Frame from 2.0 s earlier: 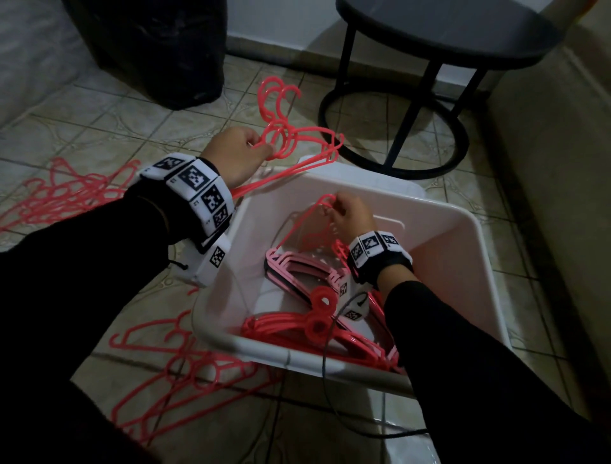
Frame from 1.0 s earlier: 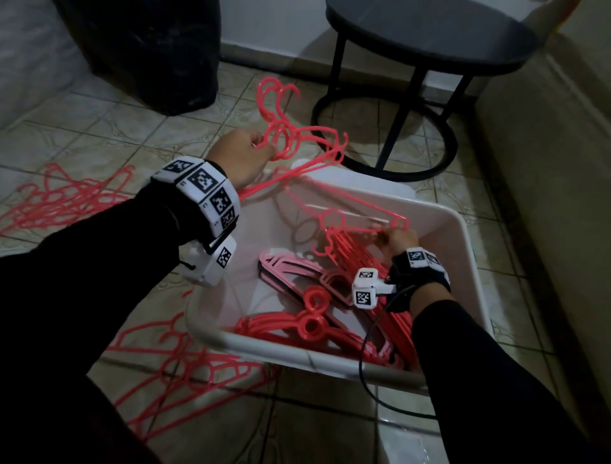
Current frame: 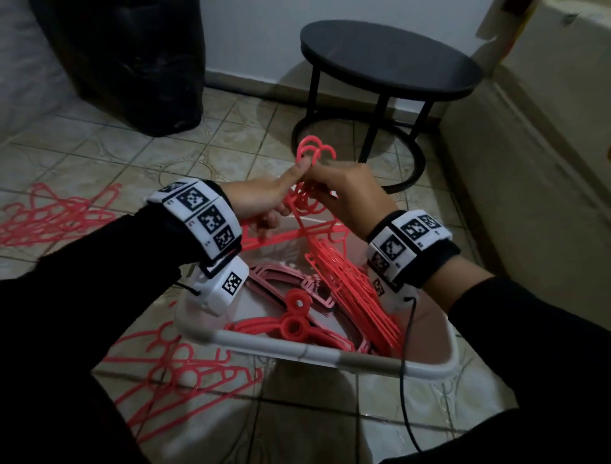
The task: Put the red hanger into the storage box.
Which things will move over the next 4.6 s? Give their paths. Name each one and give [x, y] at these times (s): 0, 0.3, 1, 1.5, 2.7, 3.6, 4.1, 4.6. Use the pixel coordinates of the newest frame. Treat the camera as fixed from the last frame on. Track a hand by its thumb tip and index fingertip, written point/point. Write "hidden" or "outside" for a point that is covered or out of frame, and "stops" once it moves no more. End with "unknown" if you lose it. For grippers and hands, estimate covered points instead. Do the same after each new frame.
small bunch of red hangers: [301, 203] [299, 193] [268, 182] [290, 195] [313, 210] [305, 272] [290, 309] [299, 328]
red hanger: [310, 210] [311, 205] [335, 201] [309, 199] hidden hidden hidden hidden
left hand: [314, 153]/[304, 205] [301, 179]/[298, 196] [254, 178]/[263, 183] [270, 191]/[282, 198] [299, 221]/[292, 210] [298, 269]/[296, 269] [274, 281]/[274, 275] [279, 310]/[285, 301]
right hand: [309, 191]/[297, 178] [310, 191]/[311, 179] [350, 196]/[349, 197] [337, 199]/[336, 199] [334, 216]/[330, 217] [312, 255]/[319, 256] [299, 291]/[298, 289] [312, 311]/[307, 309]

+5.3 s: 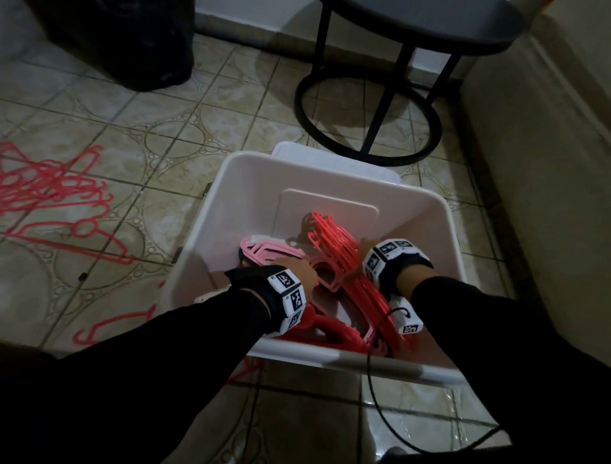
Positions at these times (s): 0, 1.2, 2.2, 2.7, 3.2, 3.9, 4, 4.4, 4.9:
tangled pile of red hangers: [43, 182] [43, 182] [43, 182] [43, 182] [43, 182] [43, 182] [43, 182] [28, 186] [52, 243]
loose group of red hangers: [124, 323] [124, 323] [124, 323] [124, 323] [156, 341] [59, 313] stops
left hand: [305, 286]/[294, 290] [305, 276]/[297, 280] [8, 54]/[7, 72] [85, 339]/[77, 307] [143, 316]/[130, 335] [7, 271]/outside outside outside [18, 280]/outside
right hand: [363, 279]/[362, 260] [317, 249]/[336, 228] [221, 115]/[233, 110] [72, 241]/[94, 226] [118, 257]/[118, 246] [82, 246]/[82, 222] [68, 233]/[70, 215] [40, 227]/[43, 192] [54, 252]/[58, 235]

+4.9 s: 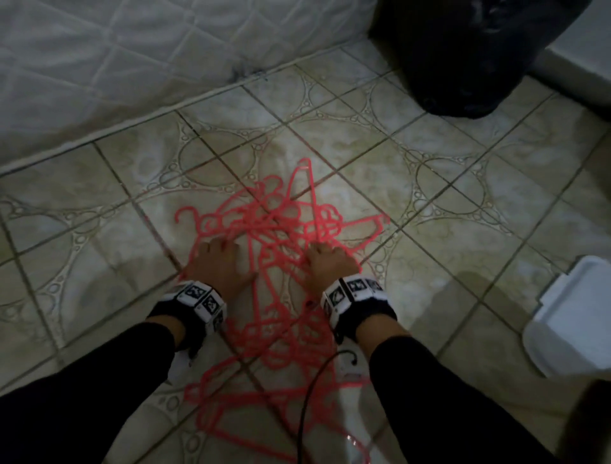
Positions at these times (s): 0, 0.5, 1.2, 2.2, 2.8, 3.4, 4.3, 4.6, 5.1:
tangled pile of red hangers: [291, 239] [294, 283] [297, 302] [295, 309] [294, 307] [294, 300] [295, 297] [301, 295] [301, 282]
left hand: [259, 272]/[233, 252] [262, 350]/[251, 284] [275, 337]/[271, 309] [261, 338]/[292, 314] [272, 289]/[267, 258] [266, 320]/[231, 307] [285, 326]/[243, 306] [291, 322]/[258, 300] [298, 294]/[264, 292]
right hand: [301, 265]/[308, 243] [346, 285]/[378, 255] [339, 319]/[354, 286] [350, 331]/[356, 287] [347, 291]/[380, 273] [348, 301]/[357, 296] [321, 292]/[334, 285] [348, 279]/[351, 292] [330, 293]/[342, 285]

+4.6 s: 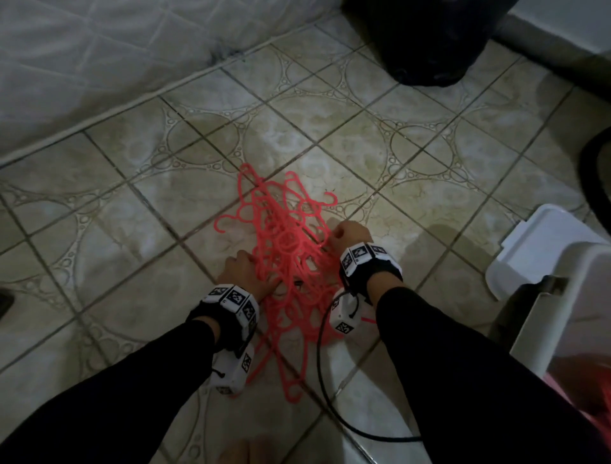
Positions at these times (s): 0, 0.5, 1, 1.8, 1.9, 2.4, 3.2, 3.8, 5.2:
tangled pile of red hangers: [289, 254] [289, 243] [291, 244] [289, 244] [290, 245] [285, 243] [283, 191] [483, 50] outside
left hand: [282, 276]/[251, 261] [286, 251]/[257, 254] [279, 254]/[257, 254] [279, 259]/[254, 263] [279, 263]/[260, 261] [277, 275]/[273, 263] [284, 206]/[262, 193] [522, 40]/[431, 30] outside
right hand: [330, 235]/[333, 247] [315, 249]/[326, 243] [316, 247]/[331, 241] [297, 234]/[317, 242] [297, 250]/[316, 247] [299, 259]/[306, 248] [294, 212]/[307, 201] [492, 98]/[515, 78] outside

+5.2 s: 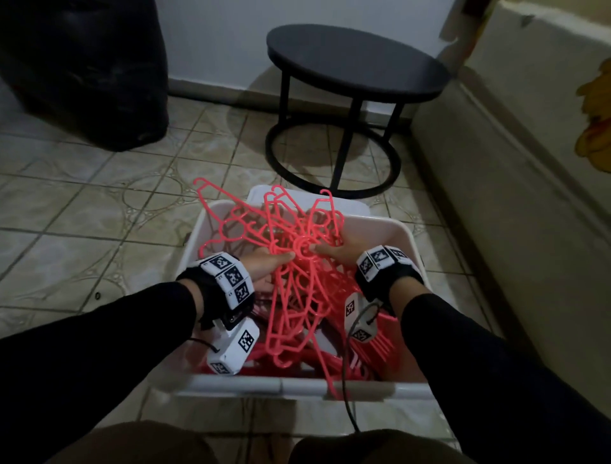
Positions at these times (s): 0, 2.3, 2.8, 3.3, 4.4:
tangled pile of red hangers: [296, 263] [296, 286] [294, 289] [291, 292] [300, 293]
red hanger: hidden hidden [300, 251] [300, 251] [313, 237]
right hand: [304, 247]/[321, 237] [313, 267]/[311, 255] unknown

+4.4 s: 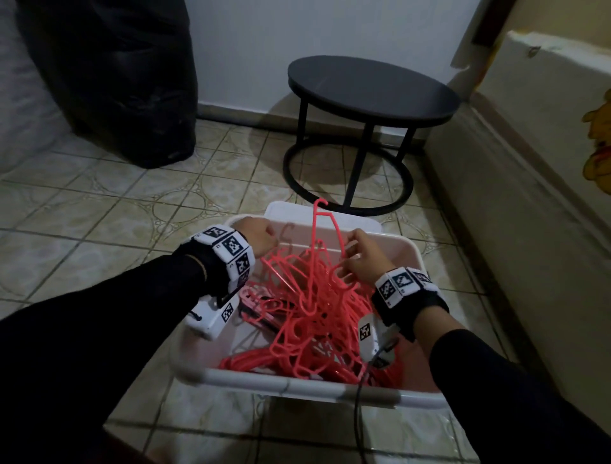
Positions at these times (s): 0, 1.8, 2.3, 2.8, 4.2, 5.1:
tangled pile of red hangers: [310, 301] [317, 305] [313, 305] [306, 307] [310, 314] [299, 307]
red hanger: [325, 251] [332, 244] [355, 256] [364, 222] [323, 246] [317, 239]
left hand: [275, 238]/[273, 239] [293, 338]/[292, 332] [284, 337]/[283, 333] [272, 273]/[279, 276] [305, 300]/[294, 309] [327, 238]/[312, 242]
right hand: [346, 262]/[342, 248] [342, 259]/[334, 256] [359, 268]/[350, 261] [373, 226]/[366, 217] [331, 250]/[326, 242] [303, 254]/[296, 242]

